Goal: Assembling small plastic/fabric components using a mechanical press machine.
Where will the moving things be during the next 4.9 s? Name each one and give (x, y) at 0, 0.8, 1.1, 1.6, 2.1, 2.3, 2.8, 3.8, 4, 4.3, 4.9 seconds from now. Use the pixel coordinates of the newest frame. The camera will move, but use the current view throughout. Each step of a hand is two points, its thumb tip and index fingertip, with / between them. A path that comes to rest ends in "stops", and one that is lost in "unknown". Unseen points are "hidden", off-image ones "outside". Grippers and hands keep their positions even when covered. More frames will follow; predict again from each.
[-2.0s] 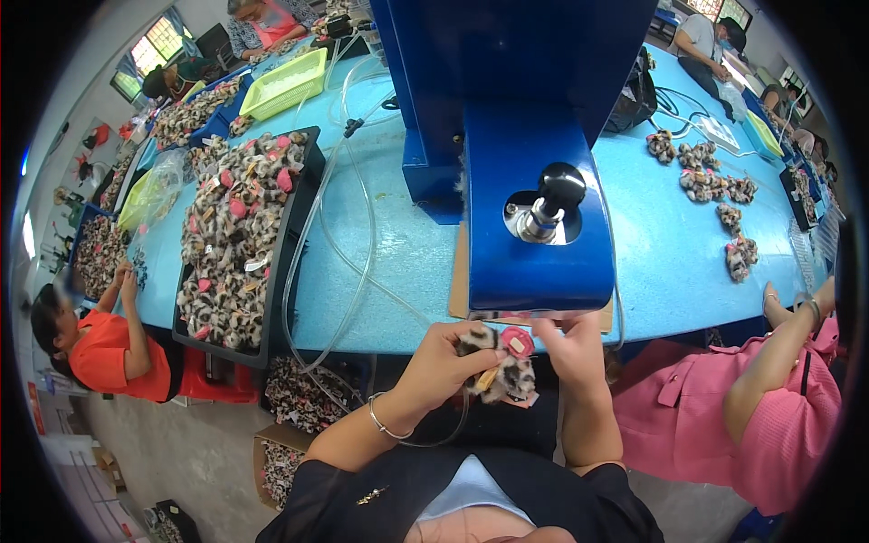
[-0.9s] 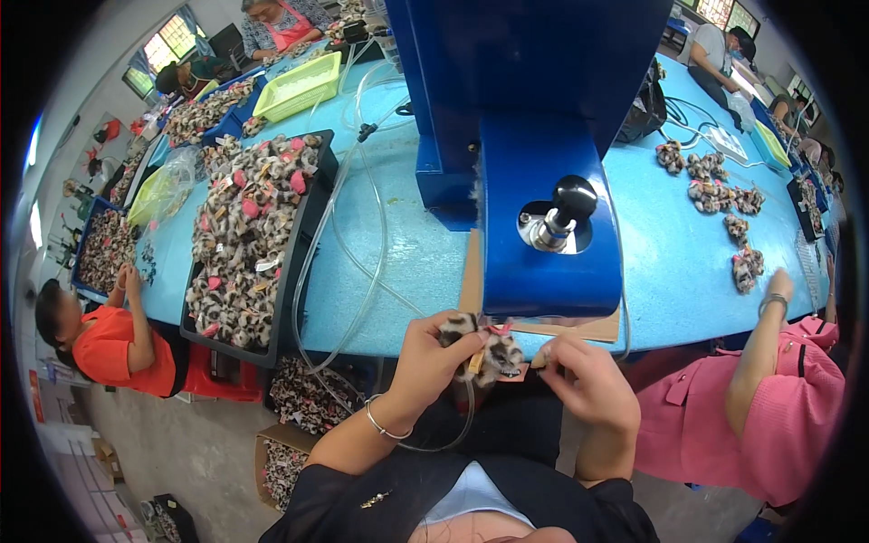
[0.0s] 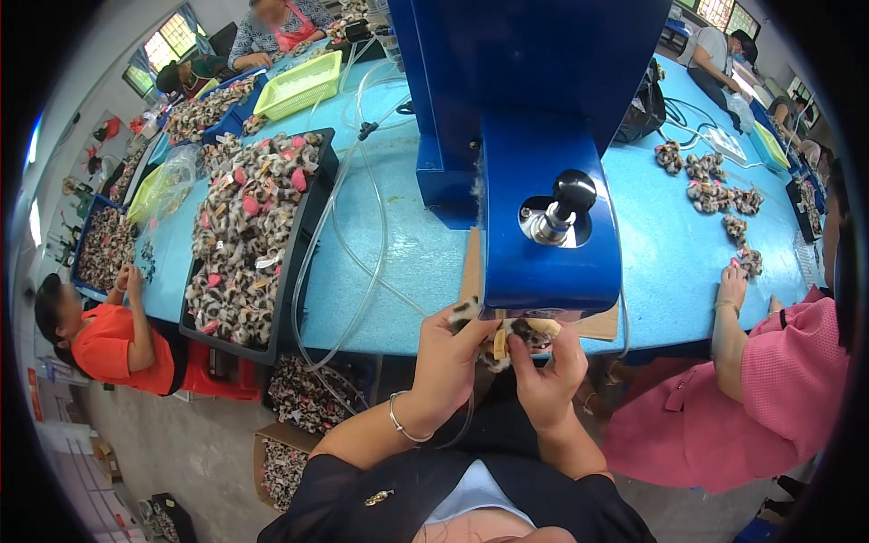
leopard-print plush toy with pink patch: (505, 337) (507, 334) (508, 335) (520, 335) (516, 331) (510, 330) (507, 335) (680, 199) (694, 206) (686, 203) (686, 203)
left hand: (494, 320)/(502, 310) (494, 310)/(500, 305) (499, 308)/(502, 305) (512, 311)/(516, 305) (508, 295)/(515, 291) (498, 292)/(507, 290) (490, 308)/(498, 299) (244, 315)/(239, 301) (220, 301)/(205, 286) (258, 321)/(258, 306) (390, 373)/(384, 352)
right hand: (512, 337)/(529, 320) (515, 330)/(533, 312) (517, 331)/(535, 314) (526, 332)/(547, 318) (525, 320)/(542, 305) (520, 319)/(536, 305) (513, 326)/(529, 312) (679, 195)/(686, 183) (704, 205)/(717, 199) (661, 292)/(673, 280) (461, 366)/(471, 343)

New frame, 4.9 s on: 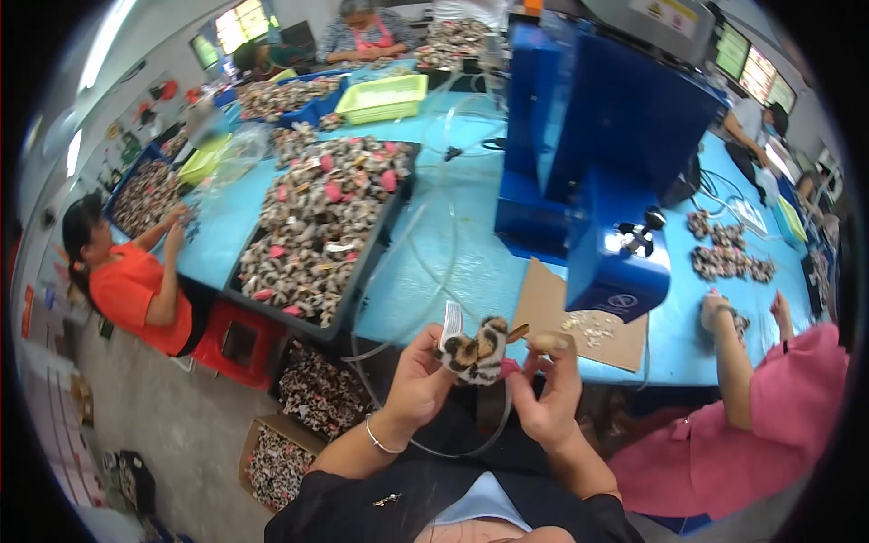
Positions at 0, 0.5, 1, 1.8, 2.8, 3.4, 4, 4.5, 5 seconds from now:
leopard-print plush toy with pink patch: (477, 352) (539, 388) (547, 403) (563, 332) (582, 324) (585, 325) (594, 326) stops
left hand: (462, 361)/(459, 342) (524, 422)/(550, 370) (542, 428)/(553, 370) (548, 339)/(548, 337) (564, 322)/(565, 318) (566, 323)/(568, 318) (575, 325)/(572, 323) (575, 313)/(572, 311) (562, 310)/(566, 299)
right hand: (522, 365)/(537, 345) (541, 407)/(543, 397) (528, 397)/(543, 400) (548, 367)/(562, 344) (570, 348)/(579, 333) (572, 348)/(582, 333) (580, 349)/(593, 330) (575, 343)/(591, 323) (572, 338)/(587, 322)

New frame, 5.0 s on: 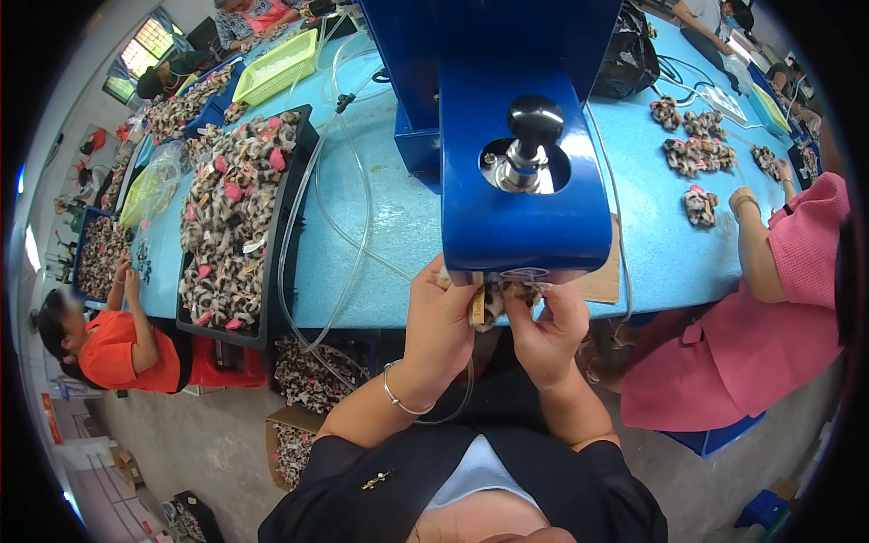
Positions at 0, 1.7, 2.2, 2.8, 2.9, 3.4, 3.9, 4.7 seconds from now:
leopard-print plush toy with pink patch: (494, 296) (501, 295) (669, 182) (662, 176) (660, 175) (652, 168) stops
leopard-print plush toy with pink patch: hidden hidden hidden hidden (278, 252) (329, 343) (450, 373) (487, 343)
left hand: (482, 263)/(487, 245) (508, 295)/(504, 261) (364, 307)/(365, 292) (268, 276)/(266, 260) (278, 276)/(272, 260) (327, 338)/(306, 322) (471, 413)/(475, 328) (485, 335)/(493, 334)
right hand: (510, 290)/(521, 270) (530, 288)/(545, 271) (679, 188)/(689, 177) (643, 247)/(650, 236) (625, 270)/(627, 263) (436, 343)/(437, 320) (475, 381)/(472, 374) (508, 314)/(514, 301)

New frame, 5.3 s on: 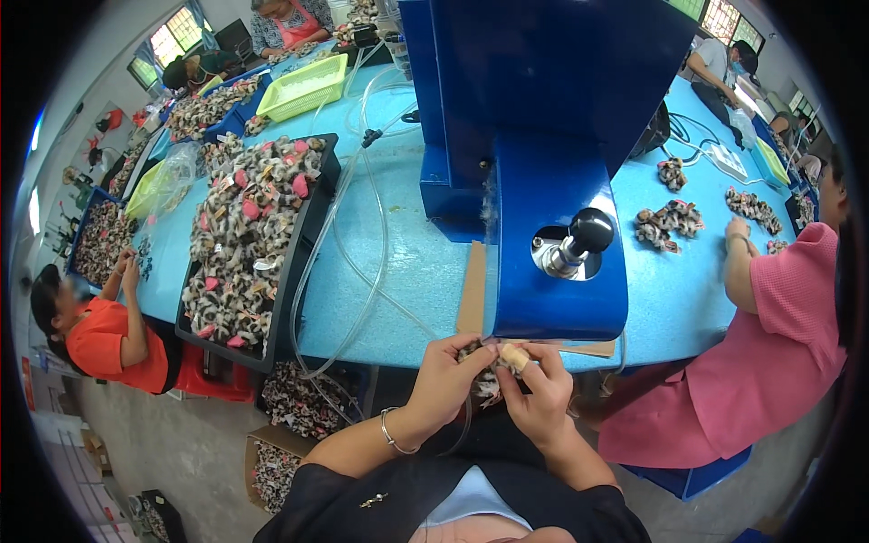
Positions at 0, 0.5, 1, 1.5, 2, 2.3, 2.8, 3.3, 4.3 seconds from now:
leopard-print plush toy with pink patch: (486, 372) (506, 369) (510, 375) (517, 377) (523, 376) (516, 372) (518, 378) (524, 392) (660, 303)
left hand: (494, 349)/(503, 347) (500, 333)/(507, 326) (501, 328)/(507, 323) (504, 325)/(510, 325) (517, 327)/(523, 320) (517, 324)/(520, 326) (511, 313)/(514, 316) (495, 314)/(504, 317) (234, 287)/(231, 276)
right hand: (500, 368)/(507, 349) (511, 348)/(524, 336) (512, 344)/(526, 333) (511, 347)/(527, 335) (520, 348)/(536, 337) (528, 343)/(542, 333) (523, 335)/(535, 328) (505, 339)/(523, 330) (670, 290)/(680, 272)

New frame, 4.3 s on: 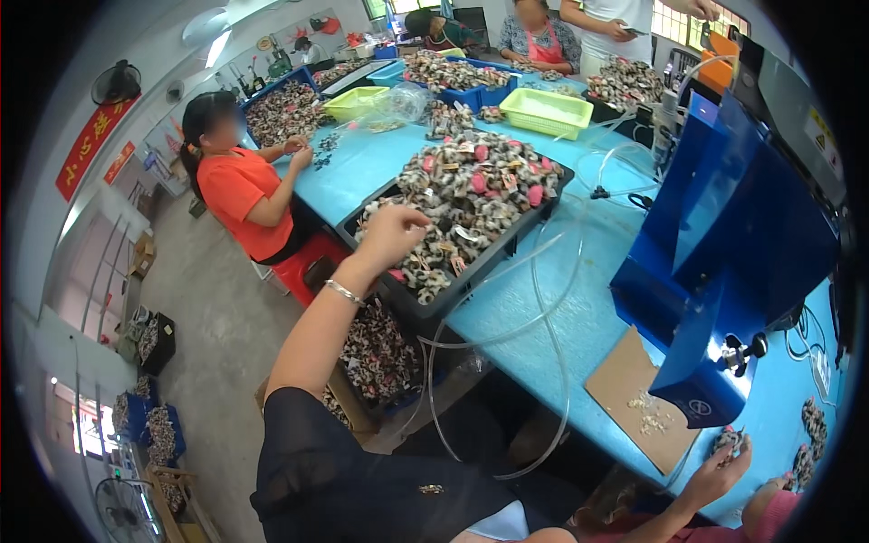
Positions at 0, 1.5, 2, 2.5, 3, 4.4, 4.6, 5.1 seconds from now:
leopard-print plush toy with pink patch: hidden (538, 399) (553, 433) (562, 452) (573, 445) (612, 414) (612, 413) (616, 419)
left hand: (424, 231)/(426, 220) (529, 400)/(534, 402) (565, 471)/(590, 438) (576, 458)/(577, 460) (583, 445)/(585, 446) (639, 387)/(625, 387) (639, 389)/(626, 387) (638, 398)/(634, 388)
right hand: (731, 447)/(746, 437) (582, 403)/(557, 414) (571, 436)/(575, 446) (593, 445)/(592, 462) (602, 435)/(612, 447) (628, 423)/(647, 409) (627, 423)/(647, 409) (629, 429)/(648, 416)

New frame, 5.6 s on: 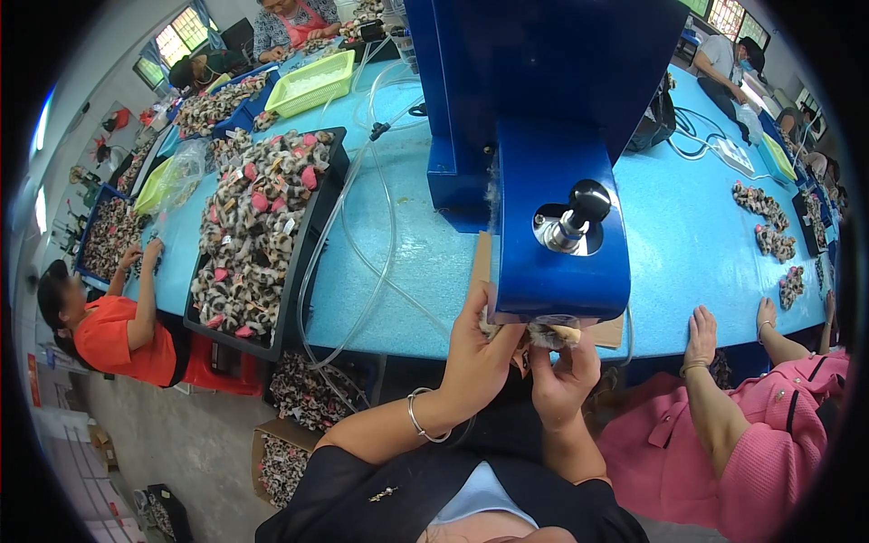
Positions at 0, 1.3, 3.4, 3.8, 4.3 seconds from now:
leopard-print plush toy with pink patch: (535, 337) (512, 330) (686, 282) stops
leopard-print plush toy with pink patch: hidden hidden (454, 409) (462, 403) (459, 392)
left hand: (521, 312)/(511, 307) (503, 322)/(495, 308) (475, 431)/(478, 346) (457, 414)/(467, 358) (456, 407)/(469, 342)
right hand: (537, 340)/(549, 320) (510, 348)/(532, 321) (451, 389)/(462, 394) (469, 390)/(484, 399) (520, 376)/(527, 372)

